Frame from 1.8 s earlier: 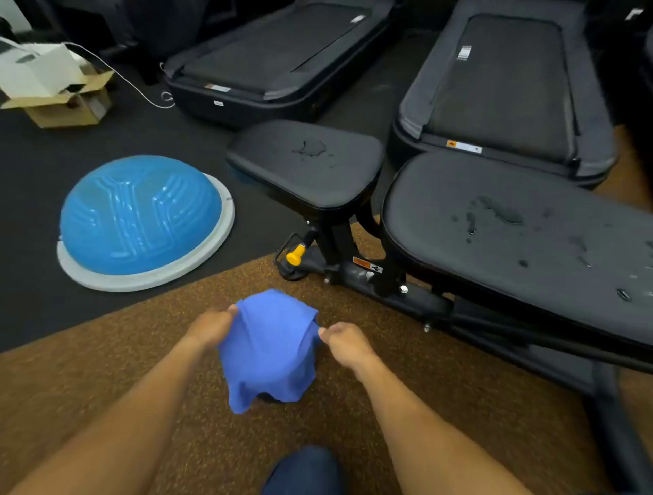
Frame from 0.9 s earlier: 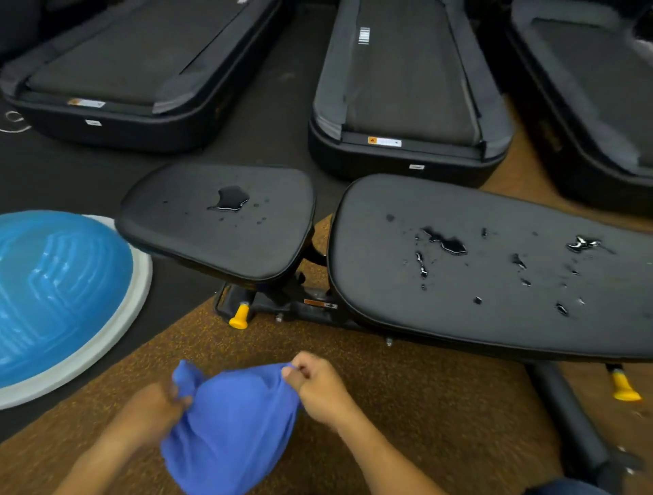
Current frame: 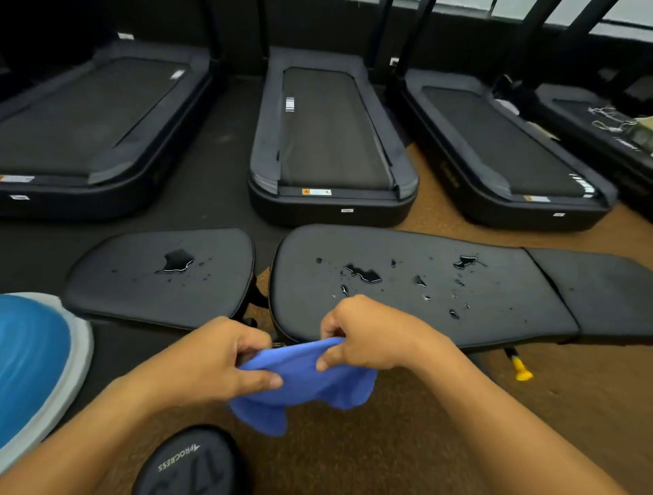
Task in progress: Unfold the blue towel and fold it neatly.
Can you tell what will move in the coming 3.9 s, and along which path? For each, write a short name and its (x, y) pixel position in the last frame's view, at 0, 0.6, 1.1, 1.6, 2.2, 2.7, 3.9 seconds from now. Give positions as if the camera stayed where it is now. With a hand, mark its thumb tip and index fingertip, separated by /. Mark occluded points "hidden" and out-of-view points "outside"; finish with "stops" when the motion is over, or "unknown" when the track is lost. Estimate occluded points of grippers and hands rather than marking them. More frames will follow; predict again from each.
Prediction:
blue towel: (304, 381) (349, 393) (405, 406) (451, 434) (428, 416) (434, 402) (391, 334)
left hand: (278, 380)/(249, 371) (288, 390)/(247, 387) (344, 358)/(326, 383) (411, 365)/(396, 351) (398, 367)/(408, 366) (378, 417)/(354, 404) (330, 271)/(345, 258)
right hand: (317, 367)/(337, 356) (406, 307)/(408, 316) (421, 307)/(447, 328) (428, 355)/(408, 338) (427, 362)/(419, 362) (448, 316)/(449, 324) (429, 243)/(426, 250)

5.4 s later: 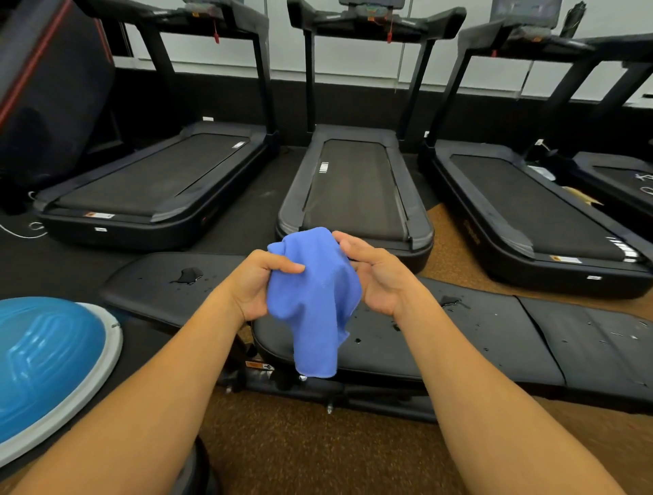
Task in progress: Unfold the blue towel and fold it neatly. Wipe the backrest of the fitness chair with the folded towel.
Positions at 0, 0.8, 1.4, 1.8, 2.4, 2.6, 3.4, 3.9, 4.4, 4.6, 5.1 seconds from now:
blue towel: (315, 294) (305, 307) (303, 291) (306, 295) (279, 320) (245, 319) (183, 296) (172, 292) (138, 279) (138, 277) (194, 266)
left hand: (305, 273)/(324, 262) (275, 266)/(276, 252) (261, 270)/(263, 266) (254, 262)/(262, 266) (226, 280)/(234, 285) (195, 282)/(203, 287) (142, 270)/(145, 272) (79, 272)/(113, 276) (85, 284)/(115, 281) stops
right hand: (339, 247)/(330, 239) (346, 274)/(344, 266) (355, 269)/(347, 271) (351, 268)/(349, 265) (325, 280)/(325, 283) (287, 281)/(286, 284) (204, 259)/(210, 255) (150, 320)/(147, 293) (107, 294)/(104, 277) (105, 283)/(103, 270) (170, 263)/(177, 250)

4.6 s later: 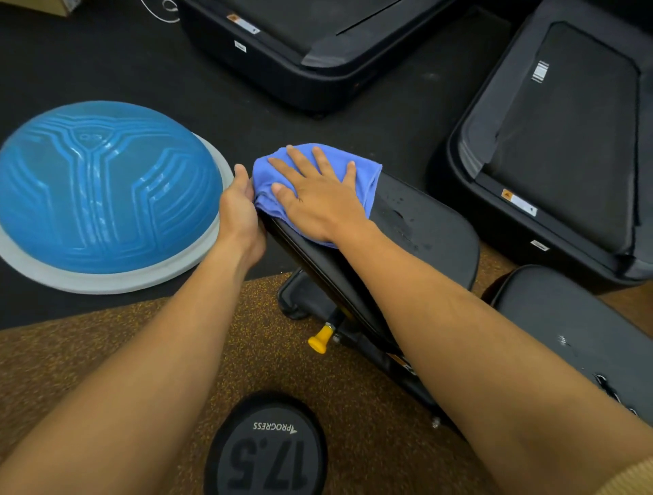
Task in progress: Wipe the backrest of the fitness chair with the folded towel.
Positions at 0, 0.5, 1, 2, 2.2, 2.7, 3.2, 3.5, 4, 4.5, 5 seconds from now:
blue towel: (317, 191) (395, 207) (413, 285) (331, 204) (368, 253) (402, 258) (426, 223) (407, 211) (338, 178) (293, 182) (295, 188)
left hand: (247, 171)/(284, 174) (253, 167)/(287, 172) (245, 168)/(277, 171) (247, 171)/(281, 175) (263, 171)/(291, 173) (275, 170)/(283, 156) (278, 160)/(283, 155) (255, 157)/(276, 156) (223, 164)/(253, 171) (182, 174)/(221, 178) (196, 171)/(233, 174)
right hand: (277, 184)/(274, 156) (369, 189)/(376, 165) (384, 290)/(384, 246) (294, 208)/(299, 173) (330, 256)/(340, 215) (364, 249)/(383, 213) (393, 207)/(409, 180) (377, 197)/(388, 166) (307, 161)/(320, 143) (250, 193)/(260, 195) (257, 226)/(257, 208)

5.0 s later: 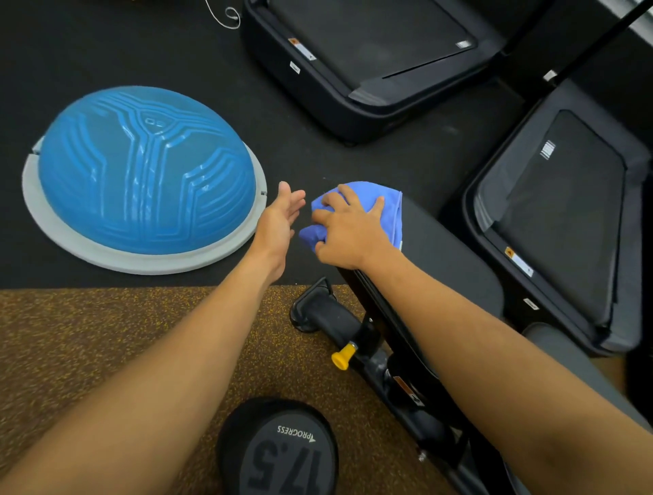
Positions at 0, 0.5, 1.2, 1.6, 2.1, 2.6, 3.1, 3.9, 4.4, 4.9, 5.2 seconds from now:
blue towel: (357, 215) (360, 202) (403, 211) (446, 243) (480, 301) (481, 307) (460, 257) (372, 211) (356, 238) (360, 237) (363, 255)
left hand: (284, 184)/(305, 191) (319, 183)/(328, 186) (370, 191)/(371, 182) (368, 191)/(372, 184) (367, 192)/(367, 181) (363, 197)/(360, 180) (347, 192)/(343, 192) (312, 190)/(321, 179) (350, 249)/(370, 200) (330, 276)/(381, 211) (354, 294)/(391, 244)
right hand: (318, 242)/(317, 225) (328, 188)/(341, 214) (398, 180)/(408, 199) (444, 211)/(456, 229) (492, 276)/(483, 294) (494, 290)/(497, 298) (459, 231)/(452, 239) (320, 202)/(316, 196) (410, 177)/(394, 175) (435, 201)/(416, 201) (424, 214)/(407, 217)

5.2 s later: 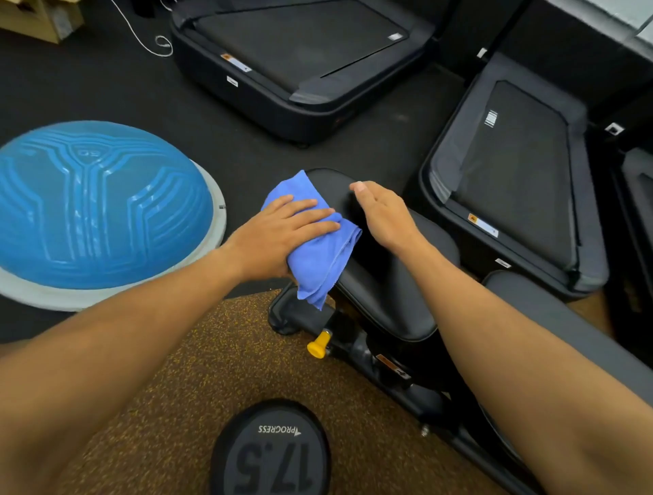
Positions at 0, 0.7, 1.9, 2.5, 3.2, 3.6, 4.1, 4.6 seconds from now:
blue towel: (311, 237) (334, 269) (377, 308) (305, 232) (401, 319) (426, 311) (466, 308) (513, 336)
left hand: (310, 278)/(335, 221) (352, 309)/(372, 264) (391, 344)/(401, 301) (310, 265)/(317, 211) (440, 343)/(436, 320) (460, 295)/(430, 284) (481, 268)/(492, 286) (531, 308)/(490, 316)
right hand: (360, 184)/(347, 193) (392, 198)/(387, 209) (433, 209)/(430, 221) (429, 208)/(426, 216) (455, 198)/(437, 213) (492, 214)/(462, 241) (490, 309)/(482, 268) (562, 334)/(535, 283)

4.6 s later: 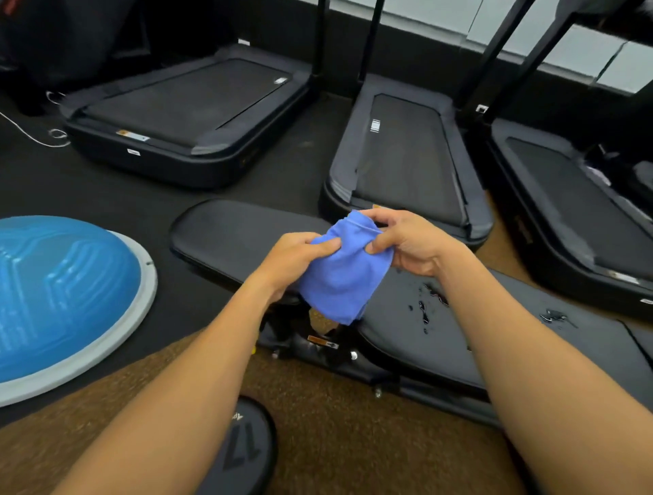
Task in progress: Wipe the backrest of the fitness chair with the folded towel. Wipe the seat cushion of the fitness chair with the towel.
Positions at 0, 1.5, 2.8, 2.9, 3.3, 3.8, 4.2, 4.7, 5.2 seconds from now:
blue towel: (345, 267) (394, 312) (457, 308) (470, 313) (526, 343) (533, 342) (475, 309) (418, 323) (430, 262)
left hand: (341, 243)/(329, 260) (348, 234)/(353, 248) (360, 240)/(358, 255) (361, 241)/(358, 254) (364, 242)/(359, 256) (371, 243)/(376, 255) (374, 240)/(374, 257) (406, 239)/(399, 237) (425, 239)/(429, 248)
right hand: (374, 255)/(349, 228) (356, 309)/(371, 274) (433, 297)/(430, 276) (448, 300)/(446, 281) (502, 322)/(503, 303) (503, 321)/(512, 305) (444, 294)/(457, 277) (386, 322)/(388, 289) (395, 256)/(400, 235)

